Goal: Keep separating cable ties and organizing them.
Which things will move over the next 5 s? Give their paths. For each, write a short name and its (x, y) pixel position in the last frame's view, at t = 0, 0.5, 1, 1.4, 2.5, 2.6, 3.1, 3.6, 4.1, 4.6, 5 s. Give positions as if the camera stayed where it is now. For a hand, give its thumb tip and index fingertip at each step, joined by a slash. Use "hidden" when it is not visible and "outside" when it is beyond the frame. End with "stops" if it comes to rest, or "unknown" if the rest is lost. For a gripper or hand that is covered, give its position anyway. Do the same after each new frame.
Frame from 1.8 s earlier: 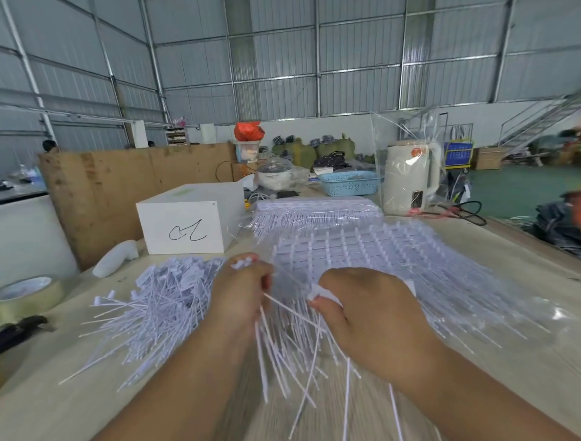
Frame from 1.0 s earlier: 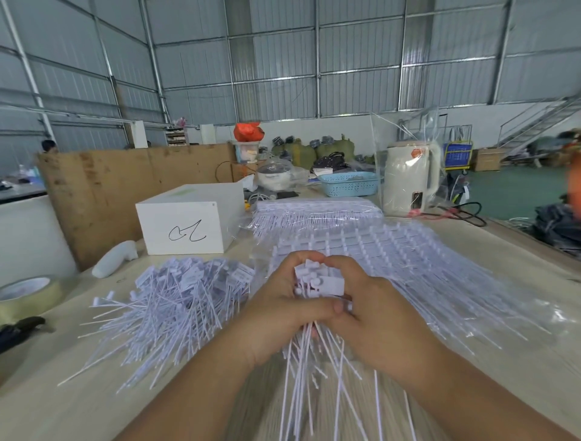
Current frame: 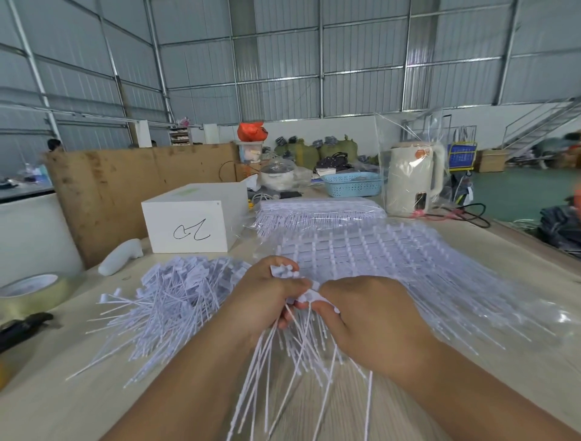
bunch of white cable ties: (277, 323) (291, 319) (302, 323) (276, 313) (300, 318) (297, 319) (285, 313) (259, 309) (293, 315) (227, 293) (213, 302)
short strip of joined white cable ties: (325, 302) (330, 292) (341, 300) (330, 292) (344, 296) (345, 299) (330, 298) (335, 289) (353, 267) hidden hidden
left hand: (304, 285)/(300, 277) (326, 270)/(325, 268) (340, 302)/(333, 266) (305, 269)/(301, 249) (337, 284)/(337, 258) (343, 299)/(337, 261) (317, 277)/(312, 254) (286, 264)/(277, 251) (331, 266)/(335, 258) (247, 256)/(219, 226) (230, 279)/(195, 242)
right hand: (323, 313)/(341, 320) (312, 293)/(314, 247) (322, 298)/(318, 257) (321, 294)/(343, 314) (314, 294)/(326, 285) (314, 294)/(328, 295) (314, 301)/(327, 322) (314, 287)/(330, 308) (335, 262)/(346, 285) (315, 301)/(353, 338) (314, 312)/(315, 292)

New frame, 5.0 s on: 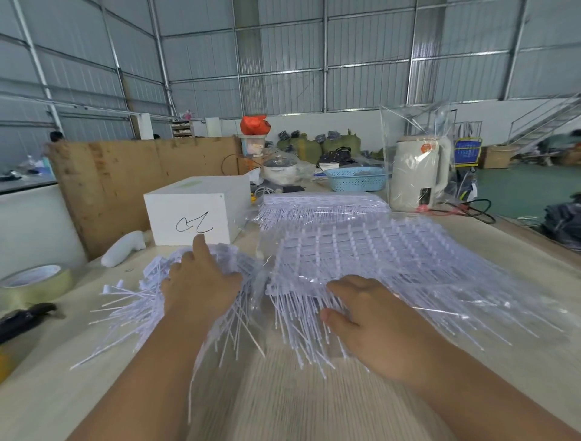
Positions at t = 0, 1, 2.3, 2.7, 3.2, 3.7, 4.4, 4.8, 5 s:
long strip of joined white cable ties: hidden hidden (340, 304) (346, 301) (354, 284) (362, 289) (366, 294) stops
left hand: (234, 272)/(199, 235) (285, 288)/(282, 285) (302, 276)/(317, 285) (297, 282)/(319, 273) (287, 283)/(293, 263) (282, 291)/(288, 264) (338, 272)/(309, 294) (317, 261)/(292, 285) (302, 269)/(278, 290)
right hand: (320, 306)/(321, 286) (327, 319)/(335, 323) (336, 300)/(324, 292) (345, 298)/(336, 283) (337, 279)/(334, 278) (336, 286)/(336, 294) (312, 298)/(317, 244) (335, 286)/(344, 305) (331, 289)/(346, 305)

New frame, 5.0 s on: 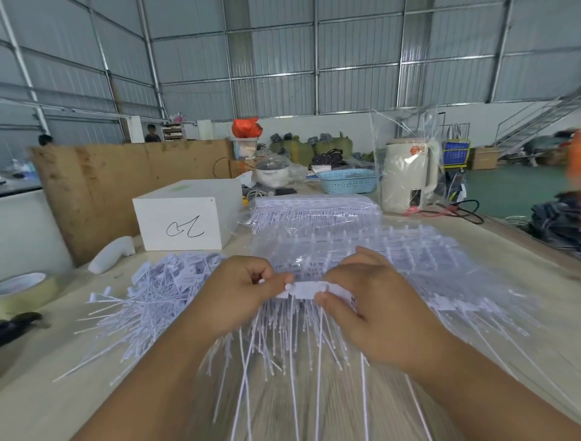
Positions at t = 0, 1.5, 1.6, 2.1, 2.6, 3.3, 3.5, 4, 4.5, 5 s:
long strip of joined white cable ties: (354, 298) (374, 284) (369, 279) (358, 267) (357, 268) (356, 254) (356, 260) (342, 335) (333, 335) (325, 296)
left hand: (292, 273)/(269, 295) (275, 267)/(270, 267) (270, 260)/(258, 256) (239, 242)/(241, 224) (214, 228)/(212, 238) (255, 240)/(251, 246) (278, 260)/(273, 259) (319, 351)/(314, 333) (304, 285)/(296, 283) (294, 267)/(302, 266)
right hand: (322, 293)/(337, 309) (336, 288)/(346, 268) (332, 278)/(343, 261) (329, 257)/(338, 247) (357, 270)/(342, 225) (388, 232)/(371, 220) (385, 227)/(369, 213) (363, 287)/(352, 270) (322, 322)/(346, 338) (305, 293)/(322, 310)

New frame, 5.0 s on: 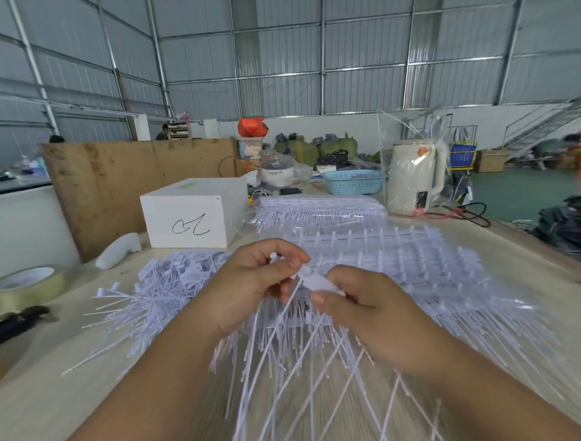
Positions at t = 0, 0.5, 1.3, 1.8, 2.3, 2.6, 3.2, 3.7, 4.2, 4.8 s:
long strip of joined white cable ties: (331, 296) (340, 288) (339, 286) (338, 296) (334, 293) (335, 287) (342, 298) (344, 293) (355, 274) (339, 291)
bunch of white cable ties: hidden (277, 306) (287, 313) (287, 316) (279, 317) (278, 314) (294, 321) (285, 310) (265, 301) (288, 314)
left hand: (301, 265)/(309, 265) (311, 264)/(302, 285) (311, 281)/(321, 284) (320, 276)/(325, 285) (287, 265)/(289, 270) (304, 262)/(310, 271) (333, 279)/(335, 289) (322, 279)/(312, 274) (274, 247)/(266, 253) (298, 257)/(309, 274)
right hand: (312, 291)/(328, 309) (322, 283)/(339, 303) (326, 282)/(333, 301) (314, 299)/(315, 296) (315, 284)/(345, 308) (319, 283)/(332, 304) (317, 286)/(312, 306) (322, 283)/(348, 314) (340, 259)/(368, 290) (315, 307)/(320, 270)

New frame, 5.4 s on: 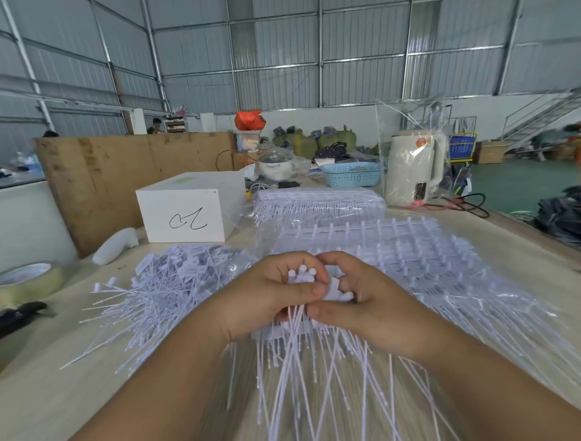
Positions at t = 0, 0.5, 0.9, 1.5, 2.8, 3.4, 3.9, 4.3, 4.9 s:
long strip of joined white cable ties: (338, 293) (336, 291) (333, 287) (329, 269) (335, 302) (331, 285) (336, 259) (323, 288) (332, 289)
bunch of white cable ties: (298, 316) (277, 309) (286, 303) (277, 290) (285, 325) (265, 298) (286, 291) (283, 301) (286, 309)
left hand: (332, 290)/(330, 286) (309, 274)/(307, 284) (317, 257)/(314, 270) (267, 231)/(273, 240) (322, 317)/(323, 306) (298, 264)/(296, 266) (294, 239)/(294, 240) (311, 265)/(309, 264) (321, 294)/(312, 272)
right hand: (303, 313)/(304, 271) (319, 292)/(332, 317) (316, 282)/(341, 307) (316, 256)/(336, 286) (302, 309)/(331, 312) (318, 283)/(341, 305) (327, 251)/(345, 278) (313, 286)/(329, 308) (314, 287)/(329, 302)

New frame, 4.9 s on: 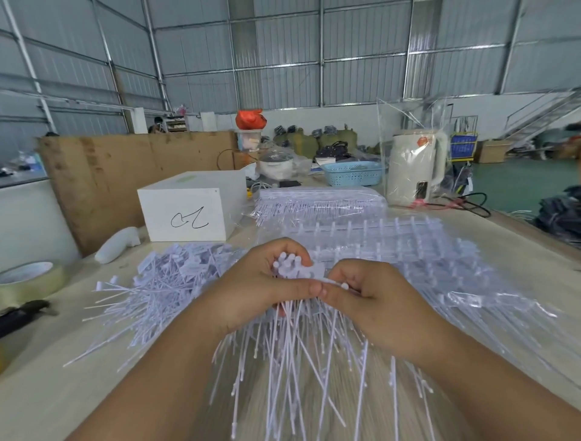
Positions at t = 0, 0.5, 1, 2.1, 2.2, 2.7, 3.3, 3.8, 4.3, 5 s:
long strip of joined white cable ties: (334, 287) (335, 291) (333, 302) (331, 272) (342, 252) (335, 284) (338, 292) (322, 281) (327, 264) (315, 290)
bunch of white cable ties: (289, 307) (290, 313) (283, 324) (277, 291) (273, 289) (285, 299) (290, 309) (263, 292) (278, 292) (277, 296)
left hand: (324, 292)/(314, 270) (324, 304)/(323, 284) (312, 324)/(320, 303) (302, 249)/(295, 251) (285, 241)/(281, 242) (326, 264)/(316, 264) (333, 292)/(328, 278) (298, 253)/(291, 250) (290, 244)/(287, 241) (310, 261)/(300, 256)
right hand: (316, 286)/(331, 300) (313, 293)/(333, 306) (304, 308)/(324, 280) (315, 275)/(340, 296) (328, 252)/(349, 280) (316, 294)/(342, 312) (312, 302)/(347, 313) (317, 294)/(329, 310) (322, 265)/(339, 287) (306, 296)/(317, 312)

